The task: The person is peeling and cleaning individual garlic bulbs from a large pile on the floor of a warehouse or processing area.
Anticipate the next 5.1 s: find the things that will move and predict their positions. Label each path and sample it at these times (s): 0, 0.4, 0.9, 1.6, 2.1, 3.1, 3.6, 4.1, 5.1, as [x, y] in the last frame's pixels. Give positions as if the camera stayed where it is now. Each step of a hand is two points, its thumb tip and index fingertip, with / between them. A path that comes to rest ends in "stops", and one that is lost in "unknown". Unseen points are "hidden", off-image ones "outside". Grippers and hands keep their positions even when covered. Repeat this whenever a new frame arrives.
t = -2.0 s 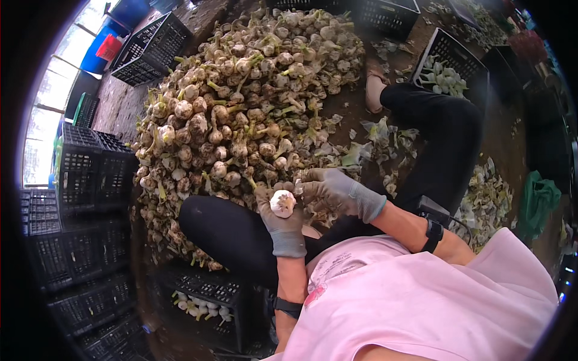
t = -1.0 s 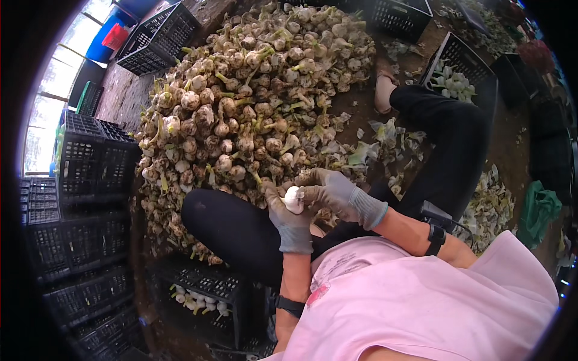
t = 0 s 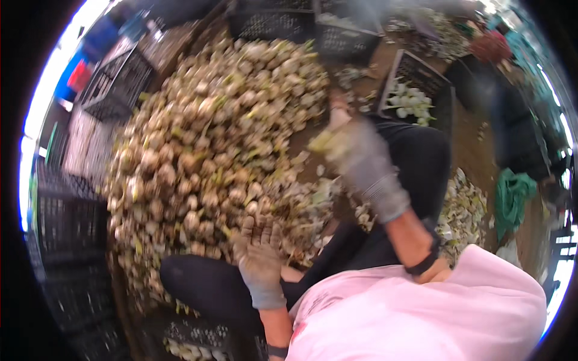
garlic bulb with thick green stem: hidden hidden [269, 201] [270, 251] [270, 240] [265, 246] [258, 250] [265, 244] [270, 249]
left hand: [233, 234]/[252, 218] [235, 244]/[251, 248] [248, 239]/[251, 237] [245, 238]/[256, 229] [281, 238]/[265, 220] [276, 247]/[255, 230] [238, 244]/[255, 237] [246, 247]/[251, 236] [265, 241]/[258, 239]
right hand: [338, 152]/[332, 140] [268, 207]/[267, 194] [279, 193]/[284, 187] [273, 234]/[260, 225] [275, 226]/[274, 227] [275, 229]/[273, 231] [273, 234]/[270, 233] [282, 233]/[276, 229] [285, 239]/[275, 221]

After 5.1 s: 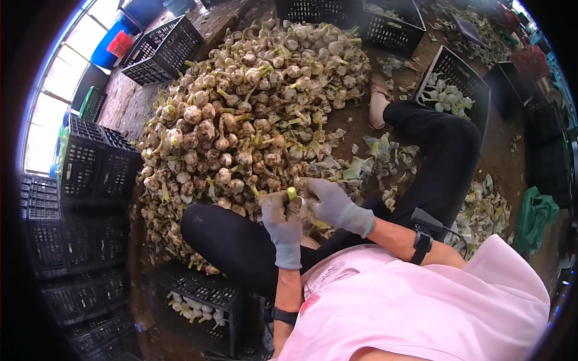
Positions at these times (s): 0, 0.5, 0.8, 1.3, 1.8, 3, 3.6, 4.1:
garlic bulb with thick green stem: [296, 205] [300, 208] [298, 212] [284, 195] [297, 201] hidden hidden hidden
left hand: [293, 194]/[287, 191] [296, 199]/[292, 194] [277, 198]/[285, 193] [267, 192]/[276, 187] [283, 193]/[283, 198] [152, 298]/[150, 297] [289, 182]/[295, 179] [267, 191]/[272, 189]
right hand: [313, 199]/[306, 181] [315, 197]/[310, 183] [316, 205]/[307, 196] [324, 175]/[312, 171] [311, 171]/[309, 181] [311, 151]/[315, 147] [310, 163]/[307, 162] [340, 170]/[341, 168]

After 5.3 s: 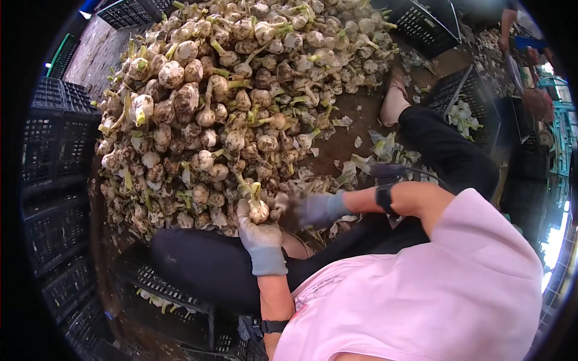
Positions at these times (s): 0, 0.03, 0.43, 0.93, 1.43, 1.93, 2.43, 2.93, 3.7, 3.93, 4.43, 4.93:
garlic bulb with short pale stem: [258, 209] [258, 210] [261, 209] [268, 203] [306, 202] [344, 214] [300, 221] [318, 214] [304, 221] [308, 223] [309, 217] [304, 230]
left hand: [240, 198]/[251, 189] [240, 198]/[251, 189] [243, 197]/[253, 190] [252, 193]/[260, 184] [324, 211]/[297, 181] [361, 224]/[337, 193] [268, 209]/[302, 209] [299, 210]/[306, 200] [285, 208]/[293, 194] [296, 211]/[295, 200] [305, 209]/[297, 202] [286, 216]/[295, 214]
right hand: [314, 222]/[303, 218] [315, 225]/[304, 223] [335, 194]/[318, 192] [393, 196]/[378, 188] [323, 191]/[313, 185] [364, 204]/[351, 198] [331, 215]/[325, 210] [342, 204]/[335, 199] [319, 209]/[314, 191] [323, 212]/[315, 204] [327, 202]/[325, 188] [311, 213]/[311, 185]

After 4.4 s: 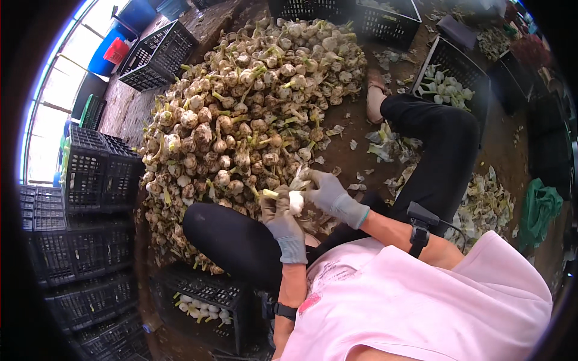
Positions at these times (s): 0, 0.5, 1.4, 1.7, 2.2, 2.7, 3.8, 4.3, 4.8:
garlic bulb with loose skin: hidden hidden hidden hidden hidden hidden hidden [297, 196] [331, 173]
left hand: [284, 191]/[280, 189] [270, 197]/[279, 197] [266, 192]/[280, 189] [275, 193]/[286, 193] [270, 196]/[282, 194] [297, 185]/[297, 185] [155, 258]/[157, 250] [292, 194]/[295, 186] [306, 195]/[285, 177]
right hand: [310, 188]/[308, 179] [299, 200]/[298, 180] [306, 173]/[303, 178] [290, 200]/[292, 194] [291, 198]/[291, 192] [320, 139]/[308, 150] [298, 203]/[301, 194] [306, 185]/[302, 178] [332, 159]/[329, 159]

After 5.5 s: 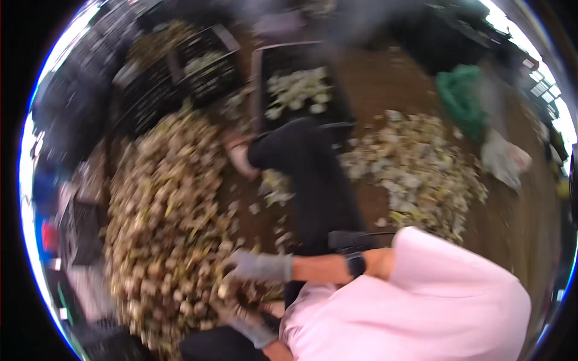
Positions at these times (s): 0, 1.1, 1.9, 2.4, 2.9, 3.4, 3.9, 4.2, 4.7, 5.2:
small garlic bulb with long stem: [225, 289] [230, 290] [234, 299] [235, 293] [226, 306] [233, 305] [233, 301] [237, 294] [231, 303] [236, 302]
left hand: [231, 285]/[225, 279] [230, 292]/[224, 286] [219, 299]/[236, 290] [223, 297]/[220, 291] [211, 307]/[215, 297] [221, 301]/[220, 298] [221, 298]/[223, 297] [231, 291]/[233, 292] [218, 305]/[219, 301] [223, 300]/[224, 296]
right hand: [230, 280]/[227, 275] [230, 282]/[229, 279] [240, 289]/[237, 288] [238, 282]/[238, 282] [256, 262]/[247, 255] [227, 300]/[228, 297] [235, 290]/[230, 285] [243, 287]/[235, 277] [244, 287]/[238, 277] [233, 299]/[232, 293]

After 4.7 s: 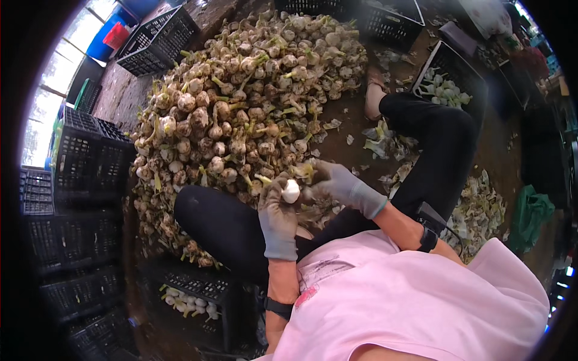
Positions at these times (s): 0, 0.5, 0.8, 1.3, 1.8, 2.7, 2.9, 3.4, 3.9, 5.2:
small garlic bulb with long stem: [290, 190] [293, 193] [293, 193] [287, 191] [290, 186] [320, 190] [313, 190] [277, 190] [301, 194] [295, 185]
left hand: [275, 182]/[279, 179] [279, 183]/[283, 181] [278, 182]/[284, 177] [264, 182]/[274, 175] [284, 180]/[286, 174] [319, 182]/[320, 180] [318, 184]/[317, 184] [253, 181]/[264, 179] [293, 176]/[300, 176] [280, 178]/[287, 173]
right hand: [310, 187]/[309, 174] [300, 187]/[298, 183] [297, 185]/[295, 179] [321, 173]/[322, 161] [297, 178]/[295, 174] [309, 143]/[302, 157] [304, 150]/[292, 168] [309, 158]/[305, 155] [309, 155]/[304, 162] [294, 182]/[298, 175]

